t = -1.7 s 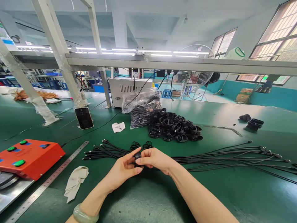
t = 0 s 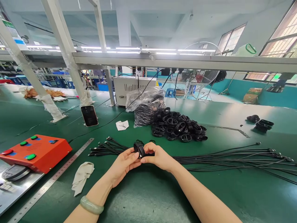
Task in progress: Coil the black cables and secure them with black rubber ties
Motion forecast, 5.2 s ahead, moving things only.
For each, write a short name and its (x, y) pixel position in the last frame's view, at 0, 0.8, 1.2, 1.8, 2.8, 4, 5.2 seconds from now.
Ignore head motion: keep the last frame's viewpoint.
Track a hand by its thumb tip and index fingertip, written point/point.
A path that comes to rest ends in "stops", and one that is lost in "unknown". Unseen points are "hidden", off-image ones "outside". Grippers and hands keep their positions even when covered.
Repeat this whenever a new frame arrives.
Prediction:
black USB cable: (139, 149) (137, 149) (136, 153) (138, 149) (135, 153) (136, 155) (131, 156)
left hand: (139, 150)/(141, 147) (138, 151)/(136, 145) (138, 153)/(140, 150) (138, 151)/(136, 149) (130, 149)/(133, 145) (133, 151)/(135, 147) (132, 150)/(133, 146)
right hand: (140, 162)/(144, 156) (137, 158)/(141, 156) (141, 157)/(140, 155) (143, 149)/(143, 149) (135, 159)/(136, 164) (137, 161)/(137, 162) (131, 163)/(129, 170)

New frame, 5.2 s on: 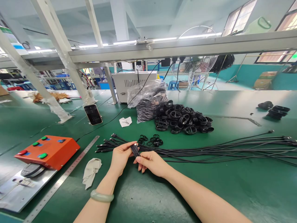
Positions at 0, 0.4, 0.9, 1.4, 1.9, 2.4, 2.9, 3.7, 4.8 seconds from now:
black USB cable: (135, 151) (137, 152) (137, 153) (138, 155) (137, 155) (136, 152) (140, 148) (142, 145) (140, 149)
left hand: (136, 145)/(137, 141) (137, 145)/(139, 139) (138, 146)/(138, 140) (140, 148)/(139, 141) (137, 146)/(135, 141) (135, 143)/(135, 140) (144, 151)/(143, 139) (145, 149)/(142, 137) (139, 144)/(141, 137)
right hand: (135, 157)/(135, 164) (137, 153)/(136, 161) (139, 150)/(140, 155) (143, 147)/(140, 152) (138, 154)/(143, 162) (139, 151)/(140, 156) (145, 141)/(147, 151) (149, 135)/(145, 149) (145, 144)/(146, 146)

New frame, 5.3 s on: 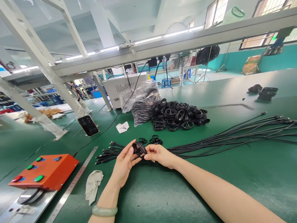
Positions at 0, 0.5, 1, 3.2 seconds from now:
black USB cable: (140, 150) (141, 151) (139, 156) outside
left hand: (135, 146)/(135, 139) (139, 149)/(137, 139) (144, 156)/(140, 144) outside

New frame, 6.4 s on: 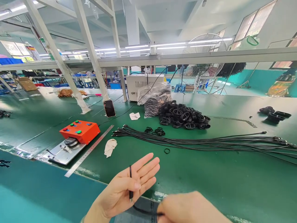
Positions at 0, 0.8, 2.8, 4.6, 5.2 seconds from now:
black USB cable: (133, 201) (144, 188) (125, 195) (132, 188) (138, 205)
left hand: (138, 186)/(150, 153) (156, 212)/(173, 190) (135, 221)/(159, 193) (138, 173)/(144, 158) (147, 183)/(162, 191)
right hand: (156, 211)/outside (145, 164)/(145, 169) (159, 199)/(150, 177) outside (153, 187)/(153, 192)

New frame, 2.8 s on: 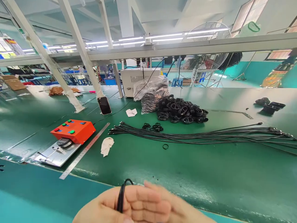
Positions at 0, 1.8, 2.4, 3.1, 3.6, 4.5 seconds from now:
black USB cable: (122, 195) (131, 186) (137, 204) (108, 183) (117, 180) (110, 177)
left hand: outside/(157, 192) (136, 171)/(142, 155) (145, 181)/(161, 188) (112, 168)/(124, 146) (123, 168)/(126, 149) (113, 161)/(120, 147)
right hand: (158, 196)/(149, 174) outside (152, 184)/(151, 190) (138, 202)/(135, 210) (145, 216)/(142, 217) (158, 205)/(153, 210)

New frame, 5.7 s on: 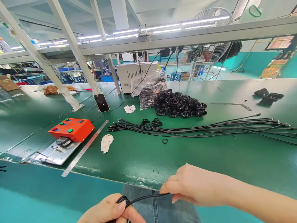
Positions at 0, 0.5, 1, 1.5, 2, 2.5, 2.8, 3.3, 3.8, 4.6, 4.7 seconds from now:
black USB cable: (123, 202) (119, 194) (126, 181) (135, 186) (138, 162) (166, 144) (165, 147) (147, 143) (179, 163) (196, 144) (197, 145)
right hand: (171, 194)/(165, 193) (153, 196)/(148, 193) unknown

